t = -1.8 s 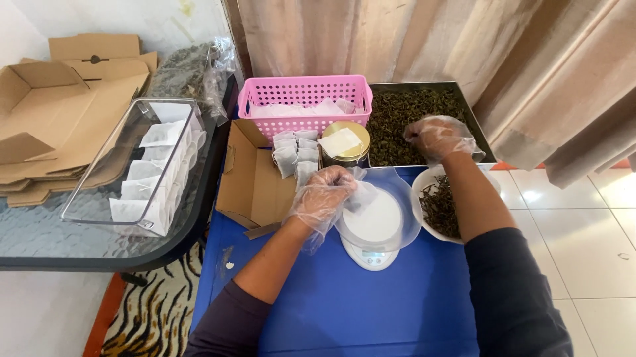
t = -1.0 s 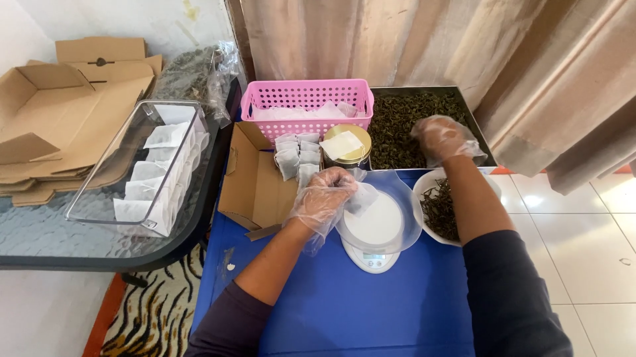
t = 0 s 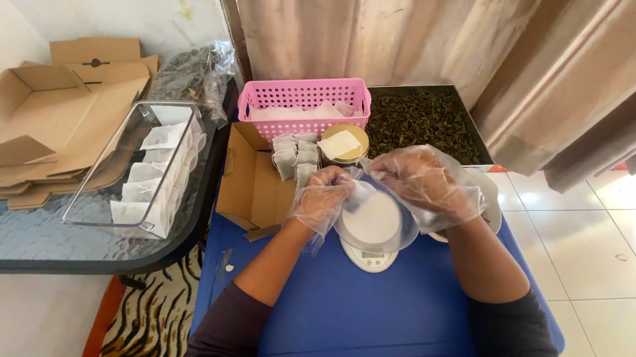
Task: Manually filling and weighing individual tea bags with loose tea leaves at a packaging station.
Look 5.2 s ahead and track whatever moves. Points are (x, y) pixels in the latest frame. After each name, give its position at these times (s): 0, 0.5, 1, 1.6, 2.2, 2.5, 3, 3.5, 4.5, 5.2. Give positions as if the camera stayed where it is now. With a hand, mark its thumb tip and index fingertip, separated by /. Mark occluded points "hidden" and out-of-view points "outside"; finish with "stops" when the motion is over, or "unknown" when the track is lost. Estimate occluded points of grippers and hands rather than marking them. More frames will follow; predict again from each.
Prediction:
right hand: (380, 169)/(373, 166) (418, 153)/(420, 142) (403, 139)/(405, 134) (395, 146)/(395, 143) (396, 162)/(383, 162) (396, 174)/(384, 172) (371, 167)/(368, 170) (358, 182)/(357, 178) (436, 123)/(436, 121) (437, 123)/(440, 122)

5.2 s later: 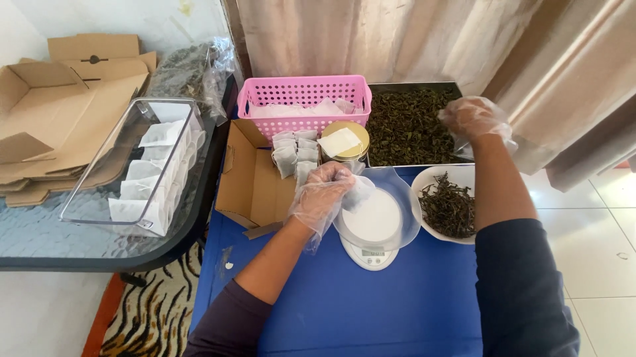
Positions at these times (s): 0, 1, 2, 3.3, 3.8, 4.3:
right hand: (439, 120)/(442, 119) (396, 138)/(392, 142) (376, 172)/(363, 168) (366, 179)/(364, 183) (417, 140)/(408, 137) (436, 124)/(436, 124)

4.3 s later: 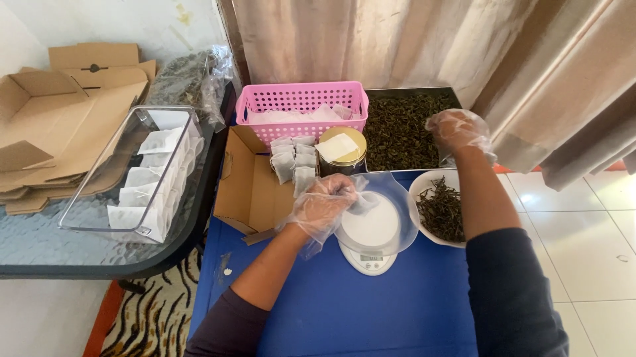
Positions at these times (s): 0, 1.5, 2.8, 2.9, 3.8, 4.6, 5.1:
right hand: (431, 130)/(431, 130) (410, 132)/(411, 132) (464, 186)/(452, 189) (459, 181)/(444, 188) (376, 185)/(376, 185) (419, 166)/(411, 161) (411, 164)/(417, 158)

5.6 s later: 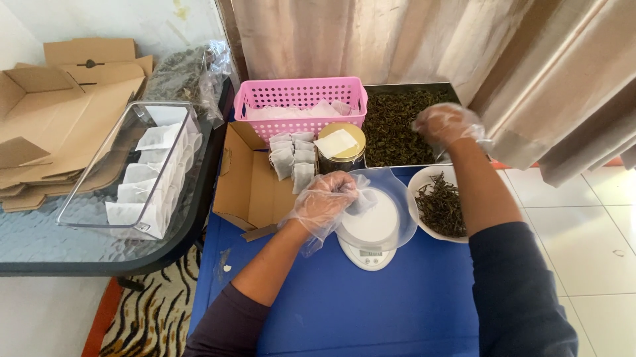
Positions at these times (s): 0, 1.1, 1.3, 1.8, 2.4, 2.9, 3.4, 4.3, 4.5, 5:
right hand: (414, 139)/(410, 136) (374, 186)/(371, 188) (369, 187)/(369, 186) (373, 197)/(362, 197) (386, 202)/(380, 192) (365, 196)/(356, 190) (444, 123)/(444, 122) (422, 122)/(422, 118) (421, 125)/(418, 122) (391, 161)/(386, 162)

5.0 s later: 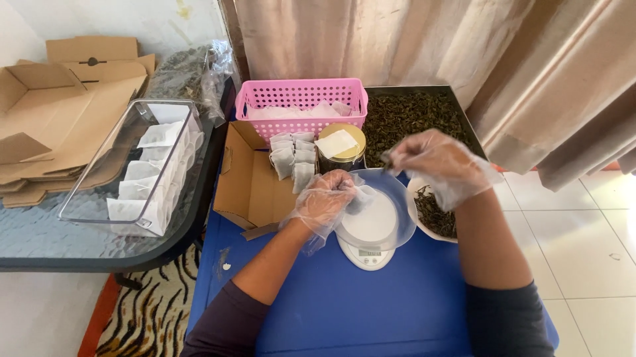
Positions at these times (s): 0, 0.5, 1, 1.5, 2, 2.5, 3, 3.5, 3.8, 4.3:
pinch of dried tea leaves: (387, 159) (370, 186) (370, 189) (369, 189) (369, 189) hidden hidden hidden hidden hidden
right hand: (392, 160)/(387, 161) (373, 179)/(372, 178) (443, 148)/(448, 154) (439, 143)/(434, 142) (436, 164)/(426, 151) (371, 184)/(364, 179) (362, 191)/(361, 180) (389, 158)/(384, 157) (427, 133)/(426, 129) (422, 139)/(422, 133)

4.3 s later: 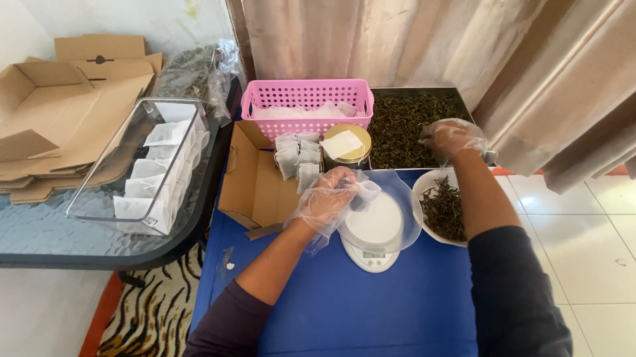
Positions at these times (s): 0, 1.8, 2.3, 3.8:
white filter tea bag: (364, 195) (364, 194) (361, 197) (372, 218)
left hand: (361, 189)/(359, 185) (357, 186)/(356, 184) (354, 184)/(353, 184) (402, 297)/(399, 300)
right hand: (429, 142)/(429, 136) (402, 162)/(388, 166) (375, 182)/(369, 184) (396, 200)/(385, 188)

